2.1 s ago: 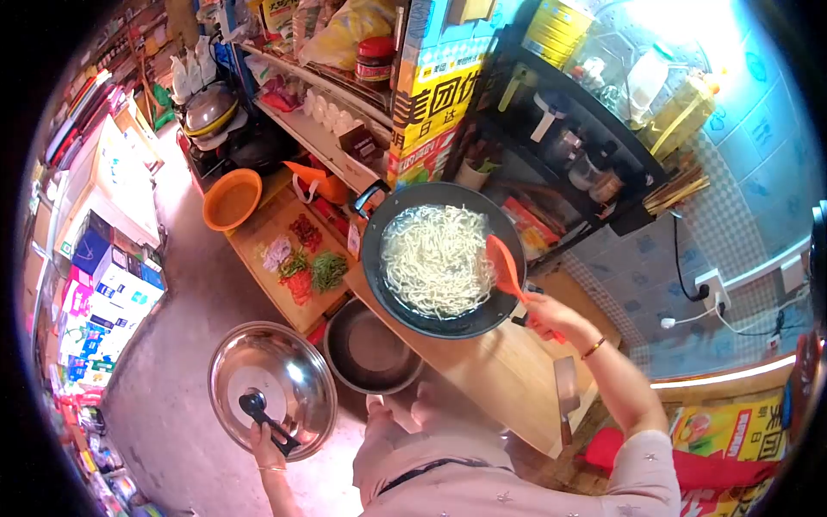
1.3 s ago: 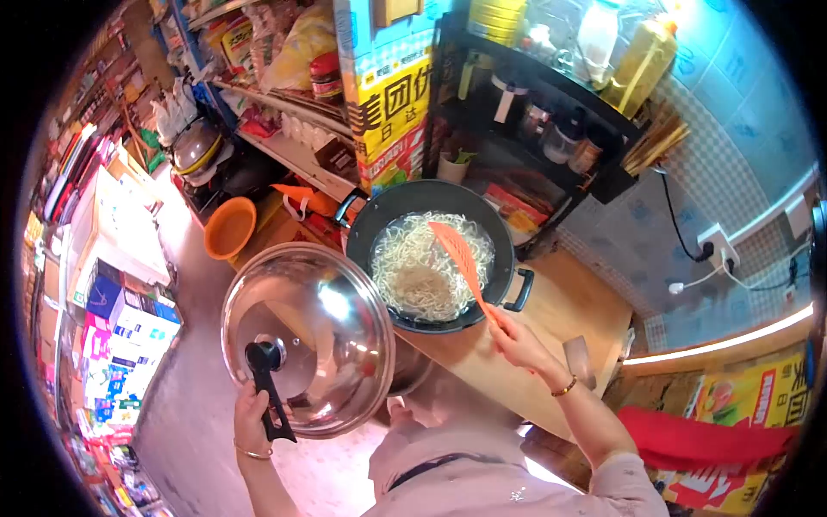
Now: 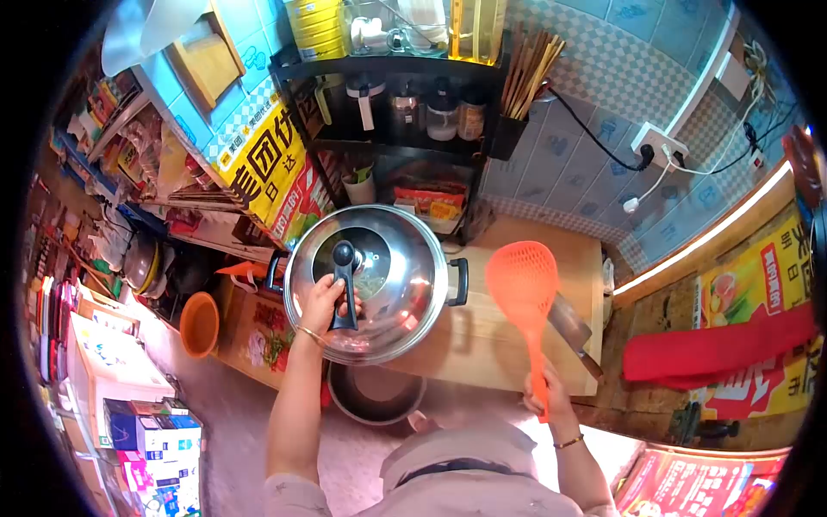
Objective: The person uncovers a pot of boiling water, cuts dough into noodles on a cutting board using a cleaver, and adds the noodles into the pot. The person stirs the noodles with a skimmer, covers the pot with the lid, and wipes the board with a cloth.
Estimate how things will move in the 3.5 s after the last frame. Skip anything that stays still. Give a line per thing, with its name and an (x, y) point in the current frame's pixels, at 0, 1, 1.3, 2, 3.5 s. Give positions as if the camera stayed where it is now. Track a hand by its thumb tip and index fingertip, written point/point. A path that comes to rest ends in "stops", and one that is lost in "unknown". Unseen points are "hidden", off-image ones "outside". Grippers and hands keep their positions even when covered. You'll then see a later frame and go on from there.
orange plastic skimmer: (525, 297) (389, 411) (441, 320) (445, 300) (445, 300)
cleaver with wooden handle: (571, 330) (571, 330) (571, 330) (549, 325) (362, 469)
gray-blue wiping cloth: hidden (480, 217) (500, 240) (564, 358) (410, 448)
left hand: (341, 281)/(347, 281) (399, 448)/(402, 458) (447, 356)/(440, 363) (546, 362)/(536, 361) (373, 513)/(366, 515)
right hand: (544, 366)/(531, 349) (476, 219)/(485, 202) (507, 232)/(503, 224) (571, 363)/(569, 353) (424, 457)/(415, 442)

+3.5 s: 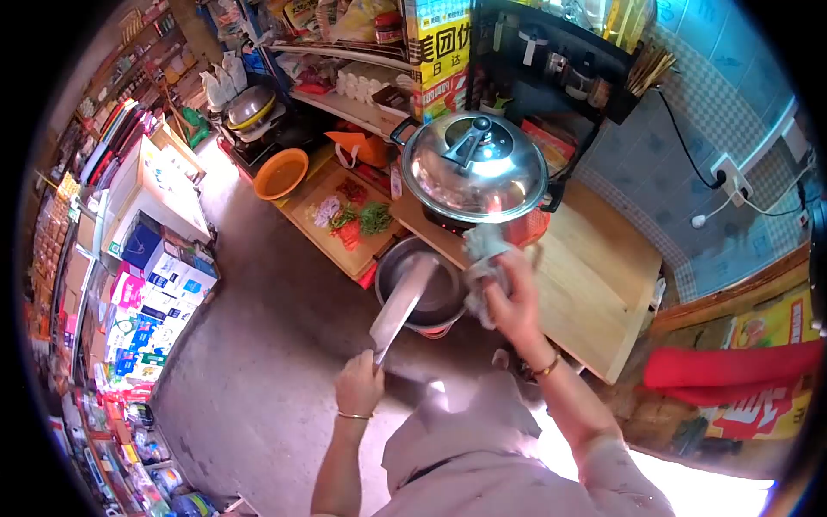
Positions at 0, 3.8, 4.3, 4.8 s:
cleaver with wooden handle: (402, 305) (414, 348) (536, 292) (622, 244)
gray-blue wiping cloth: (485, 265) (566, 277) (597, 287) (622, 296)
left hand: (378, 365)/(371, 361) (403, 386)/(400, 392) unknown
right hand: (490, 285)/(494, 256) (572, 281)/(565, 271) unknown

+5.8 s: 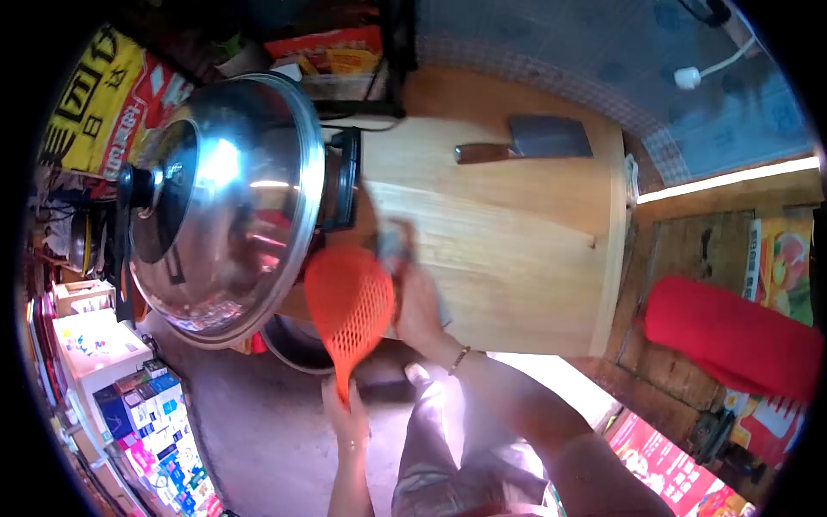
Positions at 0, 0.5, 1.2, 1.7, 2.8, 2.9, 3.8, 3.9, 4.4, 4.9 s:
orange plastic skimmer: (349, 310) (337, 435) (319, 451) (334, 422) (260, 447) (260, 446) (259, 455) (262, 458) (276, 452) (272, 430)
gray-blue wiping cloth: (401, 258) hidden hidden (535, 314) (358, 283) (333, 277) (187, 236) (194, 239) (179, 296) (529, 377)
left hand: (351, 386)/(342, 380) (361, 482)/(361, 486) (347, 488)/(349, 491) (347, 469)/(347, 471) (283, 482)/(286, 486) (284, 481)/(287, 484) (289, 487)/(293, 491) (293, 489)/(296, 494) (305, 485)/(307, 488) (280, 470)/(285, 471)
right hand: (397, 282)/(395, 262) (338, 172)/(330, 169) (296, 347)/(284, 329) (531, 339)/(539, 314) (338, 265)/(343, 254) (334, 271)/(342, 247) (186, 237)/(199, 219) (192, 245)/(201, 230) (201, 316)/(184, 301) (523, 365)/(522, 345)

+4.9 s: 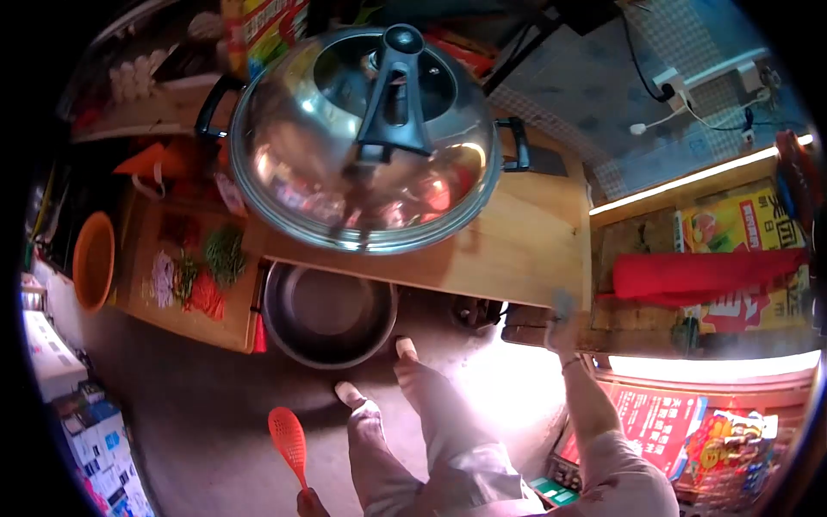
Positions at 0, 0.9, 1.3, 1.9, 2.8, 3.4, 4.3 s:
orange plastic skimmer: (289, 442) (447, 205) (465, 187) stops
cleaver with wooden handle: (543, 160) (543, 160) (549, 163) (569, 143) (559, 339) (536, 483) (590, 494)
gray-blue wiping cloth: (561, 317) (604, 248) (537, 228) (501, 114) (611, 291) (601, 330) (660, 478)
left hand: (310, 490)/(312, 492) (469, 254)/(454, 249) (529, 175)/(525, 158) (563, 189)/(561, 175) (566, 437)/(560, 445) outside outside
right hand: (553, 310)/(553, 293) (603, 246)/(602, 239) (526, 248)/(516, 228) (510, 128)/(504, 119) (616, 303)/(617, 276) (617, 304)/(593, 299) (689, 465)/(664, 455)

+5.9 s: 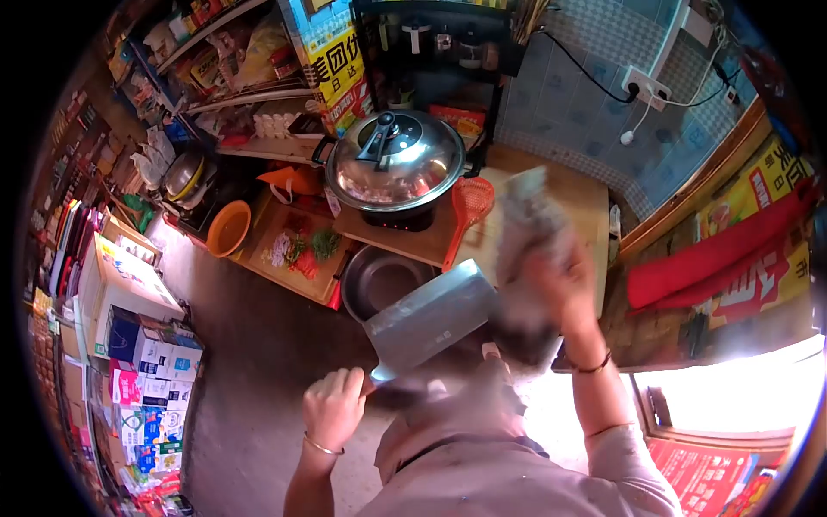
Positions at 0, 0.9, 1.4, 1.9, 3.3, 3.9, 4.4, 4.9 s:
orange plastic skimmer: (469, 208) (469, 208) (469, 208) (469, 208) (470, 206) (442, 245) (389, 327) (366, 368)
cleaver with wooden handle: (424, 323) (422, 314) (485, 252) (525, 212) (560, 174) stops
gray-blue wiping cloth: (527, 233) (497, 299) (545, 214) (568, 169) (603, 243) (527, 201) (478, 240) (467, 243)
left hand: (363, 388)/(358, 378) (393, 374)/(388, 365) unknown
right hand: (530, 263)/(522, 241) (514, 280)/(504, 279) unknown

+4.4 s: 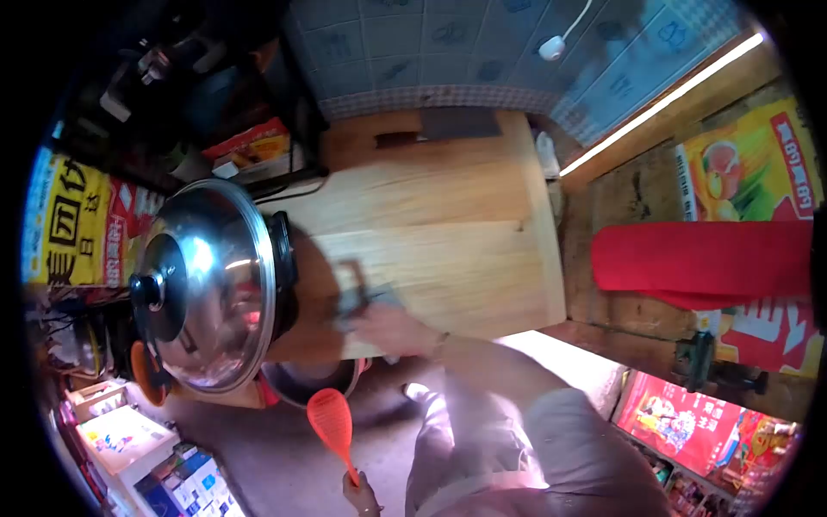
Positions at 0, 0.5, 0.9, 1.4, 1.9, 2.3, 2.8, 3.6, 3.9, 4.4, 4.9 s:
orange plastic skimmer: (332, 424) (339, 477) (348, 485) (345, 466) (329, 438) (337, 459) (307, 499) (320, 507) (288, 448) (341, 438) (372, 370)
gray-blue wiping cloth: (364, 308) (353, 319) (344, 329) (333, 340) (552, 326) (291, 463) outside outside (325, 492) (401, 282) (304, 206)
left hand: (358, 473)/(354, 471) (379, 511)/(377, 510) (395, 507)/(394, 507) (374, 502)/(380, 505) (349, 491)/(346, 490) outside/(348, 516) outside outside outside (357, 486)/(366, 488) (381, 431)/(389, 439)
right hand: (377, 336)/(357, 321) (319, 320)/(307, 303) (265, 369)/(249, 360) (346, 368)/(323, 360) (555, 309)/(552, 308) (337, 487)/(313, 476) outside outside (316, 501)/(303, 478) (397, 311)/(394, 278) (314, 225)/(297, 204)

